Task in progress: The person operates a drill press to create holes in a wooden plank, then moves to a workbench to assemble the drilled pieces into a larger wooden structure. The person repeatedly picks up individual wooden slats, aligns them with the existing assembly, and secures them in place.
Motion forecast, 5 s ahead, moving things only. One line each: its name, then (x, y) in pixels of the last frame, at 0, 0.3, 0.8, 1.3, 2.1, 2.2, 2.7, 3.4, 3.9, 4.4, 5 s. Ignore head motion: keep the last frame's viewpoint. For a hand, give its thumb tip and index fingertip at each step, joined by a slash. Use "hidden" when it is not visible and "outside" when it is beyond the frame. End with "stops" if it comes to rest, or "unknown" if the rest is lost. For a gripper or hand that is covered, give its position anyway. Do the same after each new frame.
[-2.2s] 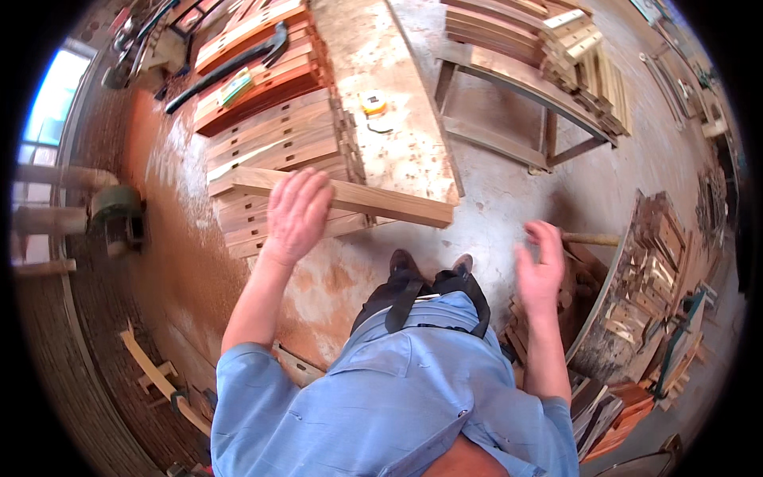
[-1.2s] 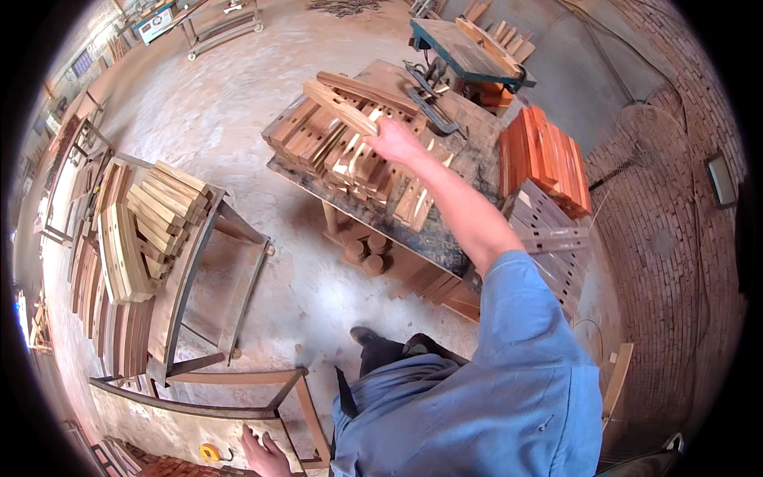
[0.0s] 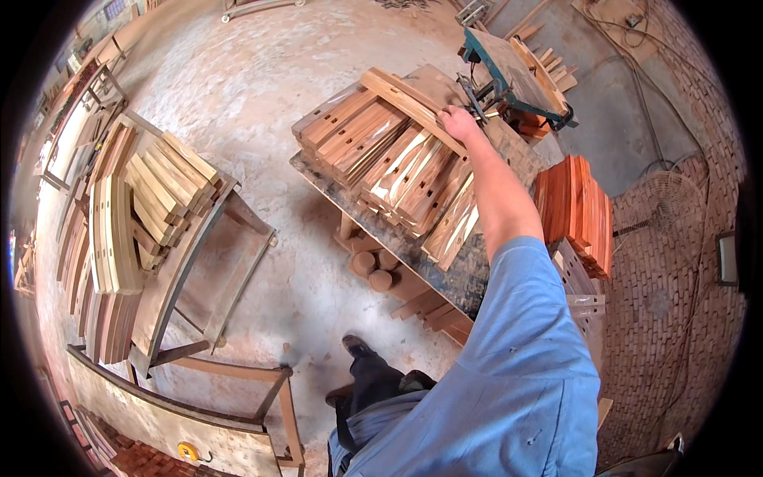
tan mortised wooden slat: (412, 111) (412, 111) (412, 111) (412, 111) (410, 105) (399, 100) (417, 111) (428, 121) stops
wooden slat with cream edge: (416, 95) (415, 97) (418, 94) (415, 94) (415, 97) (403, 93) (425, 93) hidden hidden hidden (444, 125)
brown mortised wooden slat: outside outside outside outside outside outside outside outside outside outside (316, 201)
left hand: outside/(246, 473) (264, 475)/(244, 470) (258, 469)/(239, 464) (259, 468)/(240, 464) (264, 476)/(247, 472) outside outside outside outside outside outside
right hand: (437, 113)/(446, 107) (444, 114)/(445, 108) (436, 108)/(444, 105) (436, 111)/(445, 107) (424, 125)/(440, 111) (416, 121)/(430, 105) (394, 96)/(395, 90) (326, 365)/(324, 361) (330, 384)/(328, 375) outside (352, 238)/(364, 225)

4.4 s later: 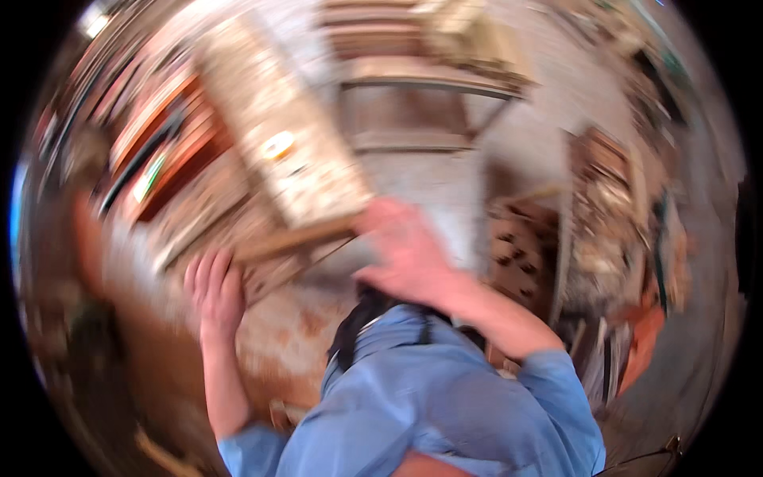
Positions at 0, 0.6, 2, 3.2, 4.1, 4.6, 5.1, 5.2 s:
brown mortised wooden slat: (290, 241) (609, 149) (627, 176) hidden hidden hidden (640, 181) (640, 181)
brown slat with pale streak: (205, 224) (205, 224) (205, 224) (211, 239) (320, 235) (555, 175) (629, 174) (629, 175)
left hand: (234, 267)/(235, 268) (326, 182)/(321, 155) (309, 236)/(303, 219) (182, 280)/(177, 276) (259, 237)/(247, 216) (297, 213)/(283, 185) (344, 189)/(331, 165) (350, 189)/(336, 165)
right hand: (366, 274)/(362, 228) (594, 177)/(596, 181) (623, 170)/(623, 169) (498, 243)/(495, 247) (399, 265)/(396, 231) (554, 208)/(546, 207) (624, 195)/(630, 200) (624, 194)/(630, 200)

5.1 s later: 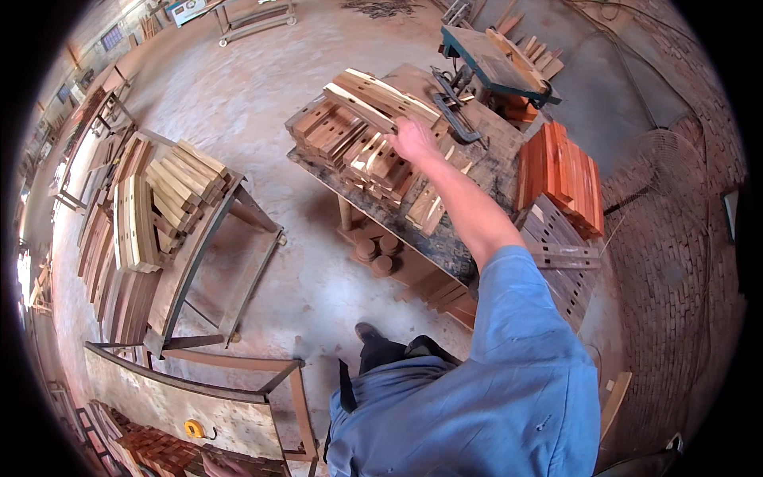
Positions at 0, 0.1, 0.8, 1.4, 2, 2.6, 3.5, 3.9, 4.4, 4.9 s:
brown slat with pale streak: (371, 112) (374, 110) (402, 93) hidden hidden hidden hidden hidden hidden hidden
brown mortised wooden slat: outside outside outside outside outside (248, 400) (371, 116) (396, 113) hidden hidden
left hand: (221, 457)/(205, 454) (222, 457)/(205, 453) outside outside outside outside outside outside outside outside
right hand: (388, 137)/(401, 128) (389, 133)/(402, 125) (417, 99)/(426, 92) (338, 219)/(345, 213) (311, 314)/(315, 306) (292, 393)/(285, 374) (393, 132)/(398, 133) (392, 127)/(402, 121) (370, 229)/(376, 223) (278, 388)/(257, 376)

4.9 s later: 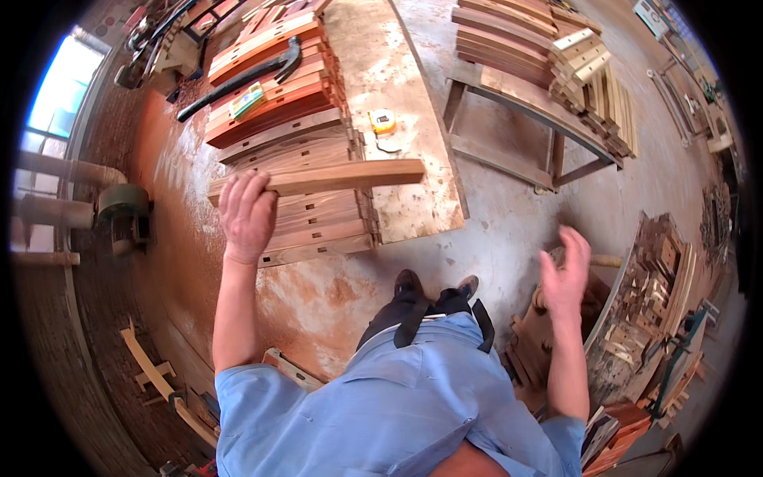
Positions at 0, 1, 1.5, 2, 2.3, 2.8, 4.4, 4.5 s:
reddish-brown mortised wooden slat: (320, 179) (674, 271) (673, 278) (673, 293) (673, 301) hidden (674, 294) (674, 294)
brown slat with white side: (280, 134) (280, 134) (280, 134) (280, 134) (280, 134) (277, 133) (624, 252) (626, 255)
left hand: (272, 190)/(272, 192) (401, 172)/(391, 143) (438, 207)/(411, 158) (320, 202)/(298, 177) (299, 200)/(285, 177) (240, 160)/(237, 146) (427, 172)/(429, 145) (429, 175)/(432, 149)
right hand: (545, 256)/(561, 236) (662, 287)/(665, 295) (653, 310)/(664, 327) (649, 304)/(657, 314) (661, 326)/(662, 342) (633, 302)/(637, 303) (601, 273)/(583, 274) (603, 275)/(586, 275)

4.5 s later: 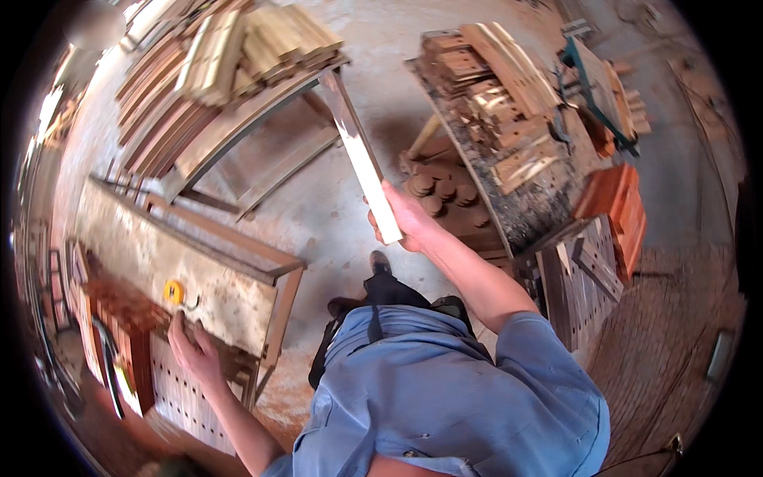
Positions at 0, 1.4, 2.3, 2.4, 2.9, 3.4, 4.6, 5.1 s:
brown slat with white side: (361, 157) (546, 186) hidden hidden hidden hidden hidden hidden
dark slat with cream side: (235, 419) (235, 419) (235, 419) (235, 419) (244, 410) (245, 409) (235, 354) (425, 172)
left hand: (193, 324)/(176, 312) (221, 276)/(209, 267) (275, 348)/(261, 337) (271, 367)/(256, 358) (250, 424)/(235, 427) (245, 432)/(237, 435) (207, 400)/(197, 406) (223, 353)/(205, 342)
right hand: (382, 182)/(369, 202) (521, 193)/(528, 202) (514, 189)/(529, 184) (517, 186)/(531, 179) (470, 189)/(475, 188) (432, 217)/(437, 214) (304, 357)/(286, 335) (418, 236)/(420, 223)

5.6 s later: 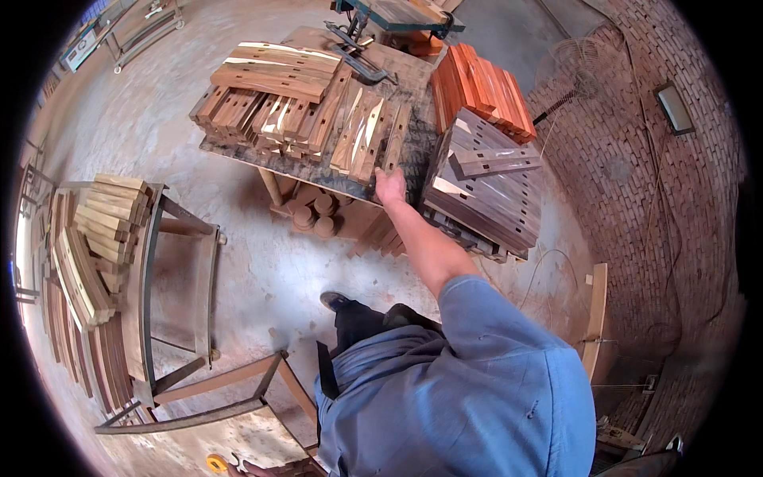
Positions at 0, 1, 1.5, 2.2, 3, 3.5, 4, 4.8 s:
dark slat with cream side: (395, 143) (385, 140) (378, 133) hidden hidden hidden hidden (388, 130)
brown mortised wooden slat: outside outside outside outside outside outside (252, 347) (343, 164)
left hand: (242, 459)/(228, 464) (253, 448)/(236, 451) (262, 461)/(246, 462) outside outside outside outside (249, 427)/(235, 425)
right hand: (378, 170)/(393, 172) (351, 182)/(366, 156) (352, 175)/(366, 149) (323, 261)/(325, 251) (316, 304)/(318, 296) (315, 457)/(282, 466) (303, 342)/(301, 339) (350, 198)/(346, 201)

